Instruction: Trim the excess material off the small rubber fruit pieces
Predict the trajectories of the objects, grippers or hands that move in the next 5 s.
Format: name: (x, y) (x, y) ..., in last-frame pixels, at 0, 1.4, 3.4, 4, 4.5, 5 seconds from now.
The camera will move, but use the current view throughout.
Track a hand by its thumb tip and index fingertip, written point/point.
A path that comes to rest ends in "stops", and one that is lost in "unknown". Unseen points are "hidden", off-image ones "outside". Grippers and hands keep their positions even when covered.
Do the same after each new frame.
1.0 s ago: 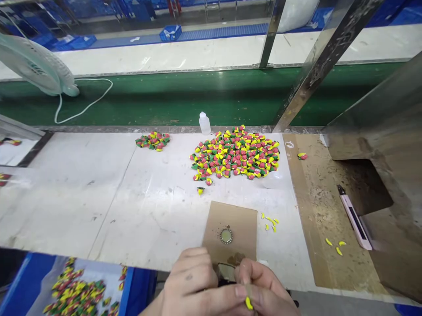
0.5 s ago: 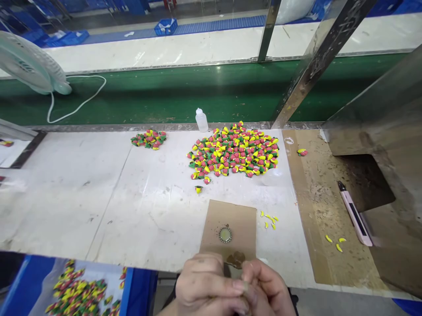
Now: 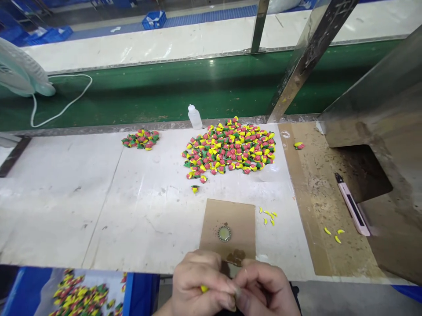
red, green and yellow rubber fruit cluster: (204, 288) (204, 291) (198, 282) (210, 275) (212, 278) (213, 287)
small yellow rubber banana: hidden (231, 287) (204, 278) (210, 273) (212, 276) hidden
left hand: (231, 306)/(240, 294) (212, 294)/(220, 269) (202, 310)/(186, 277) (218, 297)/(198, 268) (222, 301)/(203, 270) (216, 315)/(206, 273)

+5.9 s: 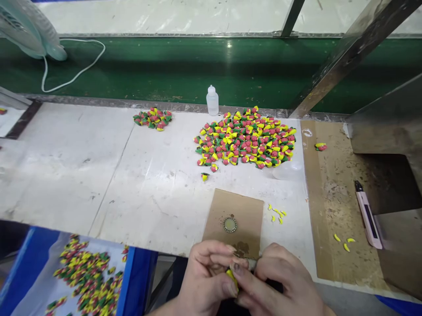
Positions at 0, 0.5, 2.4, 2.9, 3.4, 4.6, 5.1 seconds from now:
red, green and yellow rubber fruit cluster: (231, 278) (235, 308) (200, 181) stops
red, green and yellow rubber fruit cluster: hidden hidden hidden hidden hidden (214, 267) (207, 273)
small yellow rubber banana: hidden hidden hidden hidden (252, 281) (240, 266) (234, 281)
left hand: (233, 296)/(226, 253) outside/(237, 291) (163, 152)/(160, 150) (151, 120)/(151, 123) (240, 286)/(248, 273) (235, 272)/(243, 266) (237, 292)/(244, 284)
right hand: (244, 276)/(230, 273) outside/(245, 295) unknown

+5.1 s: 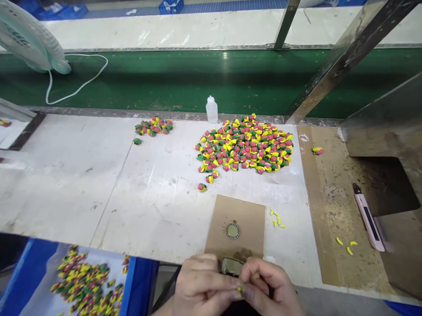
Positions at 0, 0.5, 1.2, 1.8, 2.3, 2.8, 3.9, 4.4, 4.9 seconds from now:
red, green and yellow rubber fruit cluster: (212, 281) (205, 286) (189, 258) (195, 266) (217, 278) (223, 286) (226, 276) (227, 280) (230, 289)
small yellow rubber banana: (239, 289) (235, 260) (230, 234) (241, 266) (239, 287) (234, 291) (233, 273) (233, 284) (235, 292)
left hand: (243, 300)/(250, 292) (224, 290)/(230, 268) (208, 252)/(208, 250) (210, 291)/(201, 262) (218, 300)/(213, 264) outside/(216, 273) (241, 300)/(225, 269) (242, 307)/(226, 269) outside/(231, 280)

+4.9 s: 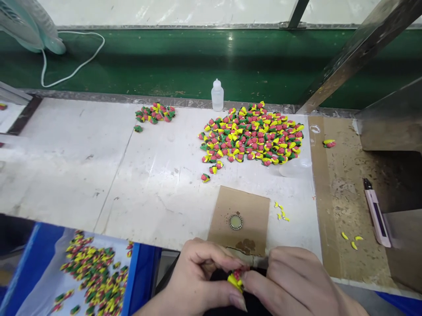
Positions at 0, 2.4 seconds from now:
left hand: outside/(237, 272) outside/(274, 298)
right hand: (254, 282)/(239, 278) outside/(213, 289)

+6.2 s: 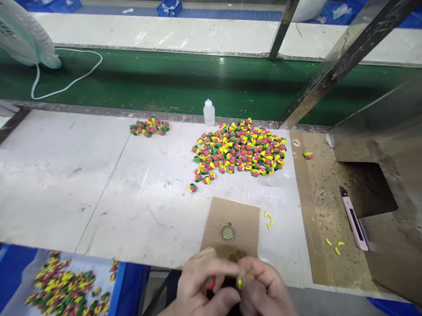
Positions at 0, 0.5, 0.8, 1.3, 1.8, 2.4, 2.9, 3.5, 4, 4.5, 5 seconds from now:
red, green and yellow rubber fruit cluster: (210, 283) (182, 261) (174, 264) (160, 255) (162, 266) (199, 290) (205, 286) (210, 284) (213, 286) (219, 295) (232, 304)
small yellow rubber banana: (240, 283) (226, 235) (224, 239) (221, 247) (217, 257) (214, 286) (217, 282) (220, 281) hidden hidden hidden
left hand: (233, 287)/(240, 266) (202, 260)/(201, 252) (197, 273)/(188, 261) (173, 248)/(180, 240) (180, 270)/(187, 252) (209, 306)/(210, 275) (211, 298)/(210, 272) (210, 292)/(210, 269) (216, 295)/(217, 271) (219, 296)/(216, 277) outside/(229, 286)
right hand: (243, 273)/(236, 287) (250, 235)/(230, 238) (246, 234)/(230, 243) (246, 239)/(232, 248) (231, 249)/(223, 261) (225, 282)/(231, 294) (229, 273)/(224, 294) (236, 274)/(234, 296) (230, 282)/(229, 300) (228, 293)/(217, 287) outside/(240, 286)

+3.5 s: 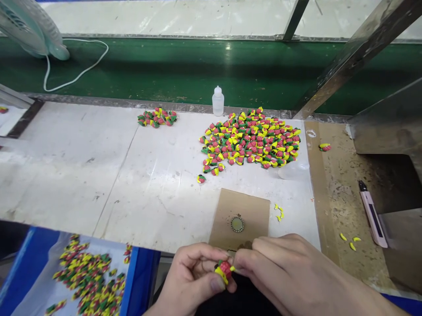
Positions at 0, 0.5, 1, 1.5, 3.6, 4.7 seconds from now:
red, green and yellow rubber fruit cluster: (223, 271) (225, 274) (231, 283) (243, 291) (241, 283) (211, 180)
left hand: (224, 279)/(221, 257) (230, 282)/(229, 259) (232, 283)/(228, 265) (245, 303)/(243, 275) (260, 314)/(258, 273) (148, 114)/(152, 116)
right hand: (248, 263)/(246, 284) (244, 270)/(241, 287) (241, 280)/(230, 275) (267, 306)/(254, 275) (288, 302)/outside unknown

